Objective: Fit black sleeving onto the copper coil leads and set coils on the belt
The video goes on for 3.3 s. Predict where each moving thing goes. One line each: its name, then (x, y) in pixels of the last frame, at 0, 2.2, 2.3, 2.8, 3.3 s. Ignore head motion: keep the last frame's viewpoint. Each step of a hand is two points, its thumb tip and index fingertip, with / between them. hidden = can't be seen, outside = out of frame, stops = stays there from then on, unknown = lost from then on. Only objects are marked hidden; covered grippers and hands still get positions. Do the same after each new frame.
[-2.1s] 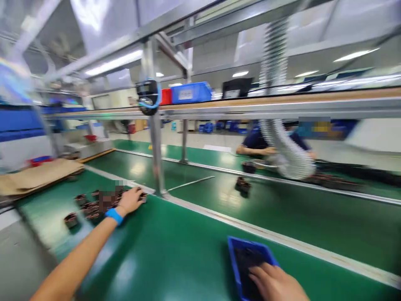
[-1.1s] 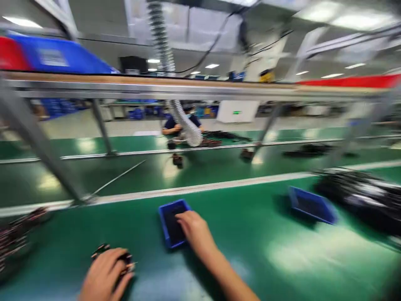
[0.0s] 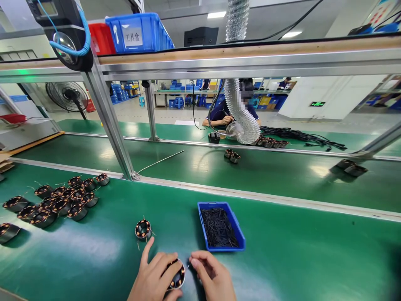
copper wound stator coil: (174, 273) (170, 225) stops
copper wound stator coil: (143, 229) (166, 272) (175, 283) (176, 282) (172, 284)
left hand: (182, 280)/(183, 267) (151, 277)/(166, 276) (158, 286)/(174, 292) (161, 284)/(175, 291) (163, 297)/(173, 290)
right hand: (192, 259)/(190, 258) (194, 267)/(190, 259) (194, 268)/(190, 260) (192, 267)/(188, 264) (186, 272)/(182, 272)

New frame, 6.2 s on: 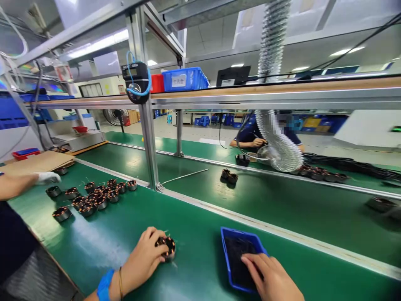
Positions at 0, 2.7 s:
copper wound stator coil: (166, 247) (196, 282)
left hand: (159, 254)/(168, 256) (194, 295)/(205, 281)

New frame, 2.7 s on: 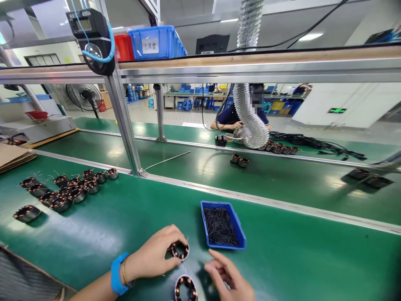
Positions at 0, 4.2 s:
copper wound stator coil: (179, 249) (168, 153)
left hand: (178, 260)/(186, 247) (182, 280)/(190, 259)

